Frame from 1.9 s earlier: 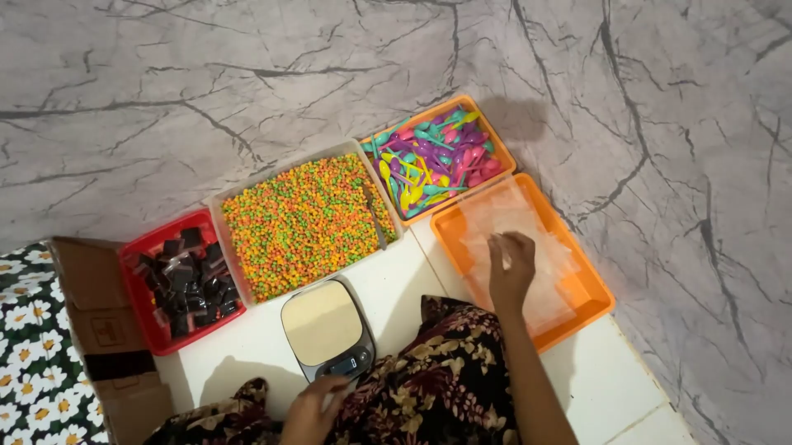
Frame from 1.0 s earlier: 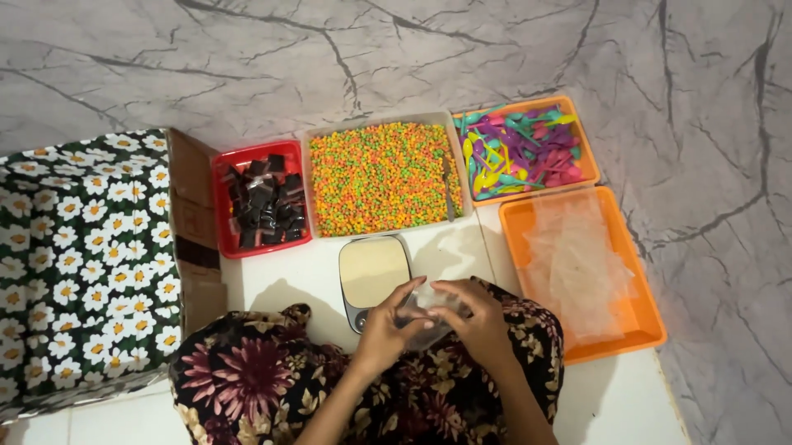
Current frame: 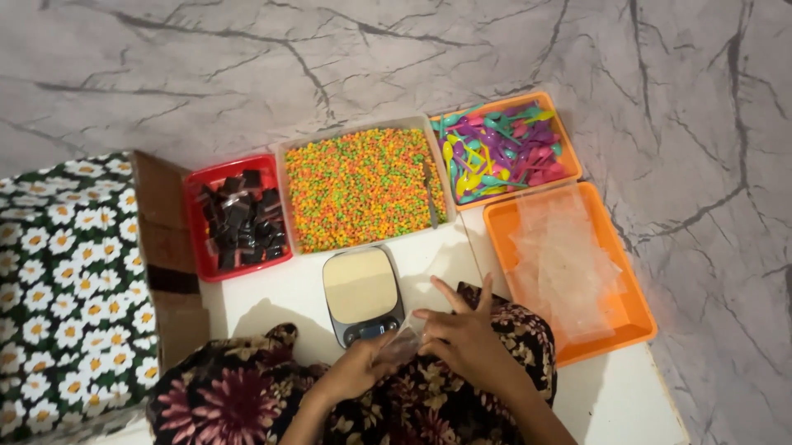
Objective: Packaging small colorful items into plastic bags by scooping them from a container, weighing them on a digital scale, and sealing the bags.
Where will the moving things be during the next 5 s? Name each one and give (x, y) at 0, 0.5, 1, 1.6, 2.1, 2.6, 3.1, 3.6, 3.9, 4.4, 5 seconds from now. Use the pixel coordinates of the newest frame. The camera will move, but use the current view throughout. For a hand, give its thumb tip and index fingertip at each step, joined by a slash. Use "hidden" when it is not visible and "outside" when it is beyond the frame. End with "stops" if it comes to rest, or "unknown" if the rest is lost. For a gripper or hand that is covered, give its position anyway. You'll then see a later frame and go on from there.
clear plastic zip bag: (401, 342) (399, 290) (415, 257) (421, 260) (397, 319) (350, 360) (326, 308) (305, 274) (304, 267) (317, 215) (348, 185)
small teal plastic spoon: hidden hidden hidden hidden (388, 319) (349, 361) (325, 307) (304, 275) (303, 266) (314, 216) (320, 201)
metal spoon: (431, 198) (431, 198) (431, 198) (431, 198) (431, 198) (431, 198) (431, 198) (431, 177) (409, 166) (390, 175) (375, 158)
left hand: (385, 370)/(407, 328) (407, 317)/(405, 280) (436, 276)/(421, 237) (439, 278)/(426, 241) (406, 340)/(409, 292) (354, 390)/(368, 352) (351, 323)/(330, 285) (331, 287)/(307, 250) (328, 279)/(302, 243) (341, 233)/(311, 193) (365, 202)/(339, 169)
right hand: (421, 346)/(430, 348) (451, 259)/(441, 248) (531, 182)/(532, 174) (532, 187)/(535, 188) (411, 312)/(400, 302) (375, 357)/(369, 350) (438, 227)/(439, 216) (435, 185)/(441, 185) (432, 154)/(430, 149) (424, 161)/(421, 157) (398, 137)/(398, 117)

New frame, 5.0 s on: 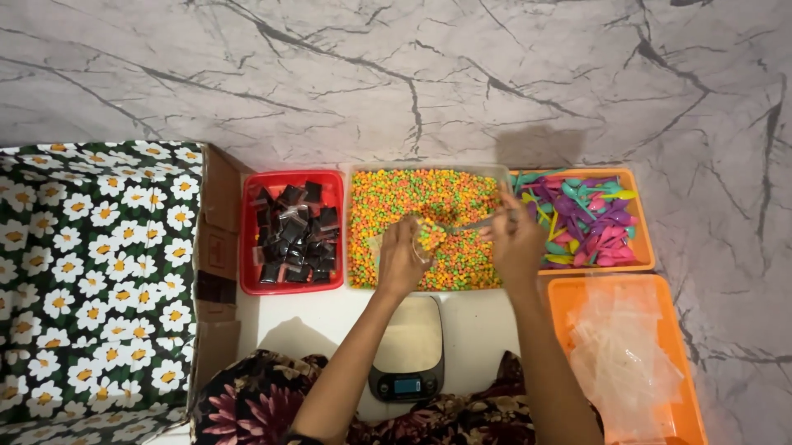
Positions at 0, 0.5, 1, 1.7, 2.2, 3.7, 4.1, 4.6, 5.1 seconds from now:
clear plastic zip bag: (423, 241) (404, 241) (400, 259) (425, 235) (404, 223) (407, 233) (394, 232) (422, 231) (418, 236)
metal spoon: (468, 227) (510, 248) (470, 253) (457, 226) (507, 243) (507, 221) (492, 246) (474, 226) (499, 261)
left hand: (436, 262)/(418, 224) (427, 257)/(404, 219) (424, 277)/(400, 233) (444, 250)/(421, 207) (429, 229)/(393, 191) (416, 214)/(392, 185) (419, 236)/(392, 196) (441, 243)/(423, 202) (426, 232)/(424, 219)
right hand: (499, 213)/(501, 192) (533, 235)/(532, 222) (508, 254)/(507, 244) (482, 220)/(482, 196) (521, 242)/(530, 227) (534, 228)/(543, 208) (526, 251)/(532, 241) (525, 227)/(529, 206) (532, 257)/(539, 244)

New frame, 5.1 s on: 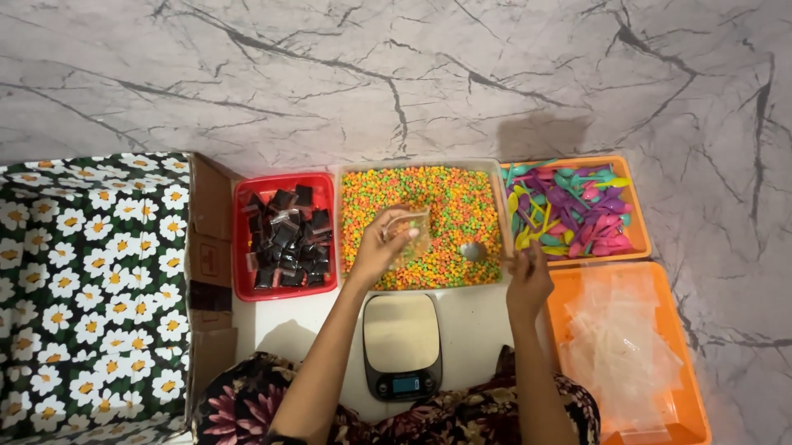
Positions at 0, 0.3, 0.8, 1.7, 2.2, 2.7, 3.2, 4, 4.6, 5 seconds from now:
clear plastic zip bag: (410, 235) (402, 240) (397, 237) (384, 235) (404, 225) (414, 216) (403, 231) (399, 315) (425, 333) (414, 346)
small teal plastic spoon: hidden (405, 243) (398, 238) (386, 229) hidden hidden hidden hidden (431, 356) (423, 372)
metal spoon: (493, 257) (486, 254) (473, 225) (455, 240) (478, 223) (479, 210) (487, 252) (480, 269) (475, 251) (475, 251)
left hand: (417, 231)/(415, 218) (381, 219)/(390, 207) (378, 232)/(380, 208) (409, 242)/(383, 213) (415, 241)/(398, 211) (429, 230)/(409, 199) (408, 226)/(393, 210) (376, 282)/(396, 248) (311, 360)/(311, 337) (322, 360)/(325, 345)
right hand: (526, 252)/(533, 238) (521, 256)/(531, 248) (483, 236)/(479, 222) (473, 236)/(470, 229) (530, 212)/(527, 201) (527, 204)/(531, 190) (510, 258)/(544, 249) (424, 301)/(434, 251) (464, 324)/(474, 318) (461, 334)/(472, 331)

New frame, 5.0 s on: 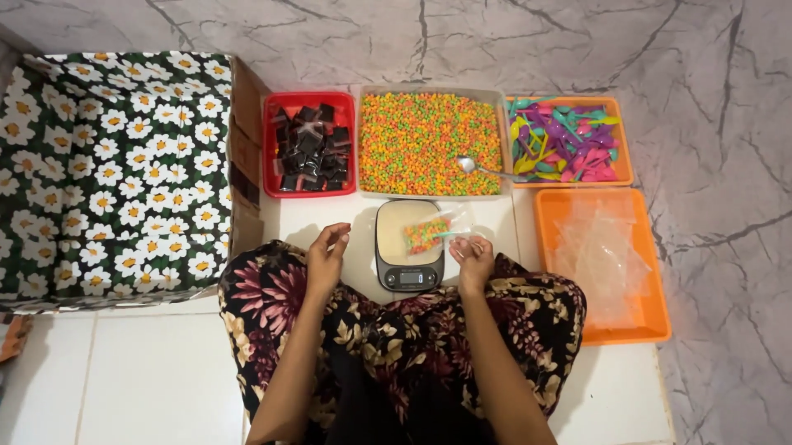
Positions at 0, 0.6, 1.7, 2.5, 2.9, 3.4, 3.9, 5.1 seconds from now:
clear plastic zip bag: (433, 231) (433, 231) (405, 229) (273, 156) (277, 148) (329, 146) (406, 196) (430, 266)
small dark sachet: hidden hidden hidden hidden hidden (324, 149) (415, 206) (429, 257)
left hand: (346, 237)/(349, 226) (357, 240)/(359, 230) (355, 239)/(357, 227) (275, 147)/(276, 128) (290, 129)/(294, 119) (318, 143)/(321, 142) (411, 202)/(412, 196) (429, 255)/(429, 251)
right hand: (464, 239)/(473, 237) (445, 253)/(456, 243) (437, 239)/(443, 235) (340, 194)/(342, 187) (341, 189)/(342, 183) (379, 190)/(379, 182) (430, 237)/(429, 230) (438, 270)/(438, 265)

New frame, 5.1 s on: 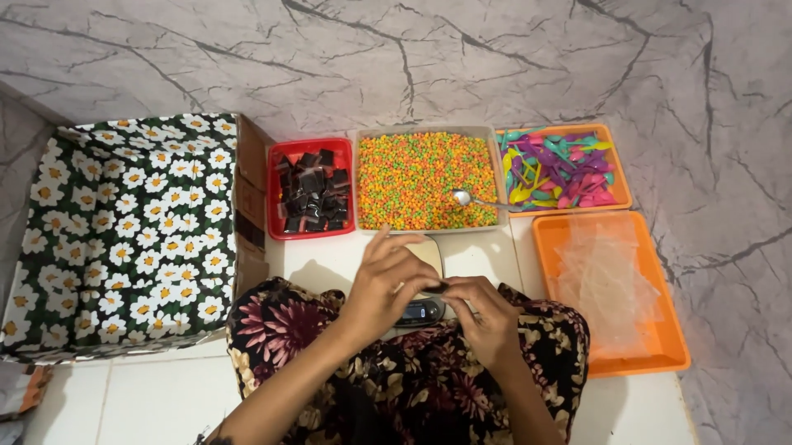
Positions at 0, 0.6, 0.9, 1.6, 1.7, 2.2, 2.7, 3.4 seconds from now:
clear plastic zip bag: (429, 297) (438, 289) (432, 289) (432, 300) (432, 299) (435, 316) (437, 335) (452, 337)
small teal plastic spoon: hidden hidden hidden hidden hidden (436, 323) (445, 334) (457, 341)
small dark sachet: (436, 288) hidden hidden (428, 300) (425, 301) (429, 311) hidden hidden
left hand: (436, 286)/(435, 283) (435, 296)/(439, 291) (430, 292)/(426, 293) (431, 312)/(443, 283) (424, 328)/(438, 284) (435, 310)/(441, 293) (442, 322)/(443, 314) (456, 337)/(457, 321)
right hand: (447, 301)/(445, 296) (457, 299)/(455, 293) (449, 303)/(446, 300) (456, 310)/(455, 307) (464, 308)/(464, 305) (456, 324)/(453, 309) (463, 330)/(470, 297) (464, 339)/(476, 309)

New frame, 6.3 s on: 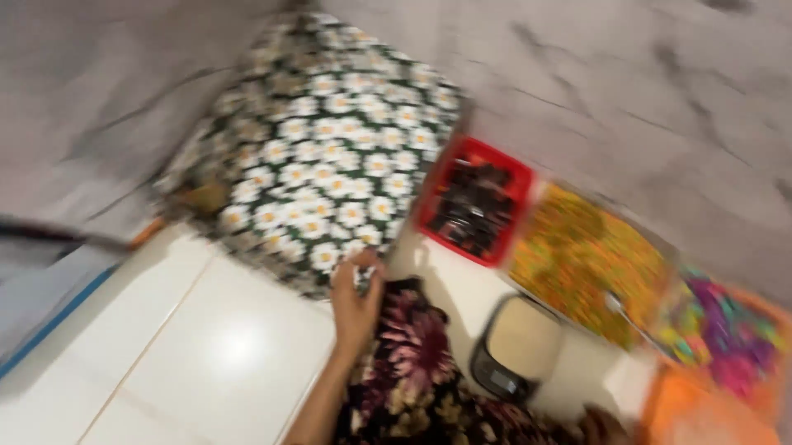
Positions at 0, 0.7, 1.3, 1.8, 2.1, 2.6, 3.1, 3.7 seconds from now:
left hand: (379, 275)/(372, 263) (485, 337)/(491, 315) (475, 338)/(479, 323) outside/(683, 384) outside/(689, 414) outside/(677, 425) outside/(640, 420) outside
right hand: (587, 422)/(590, 409) outside (677, 372)/(715, 371) outside outside outside outside outside

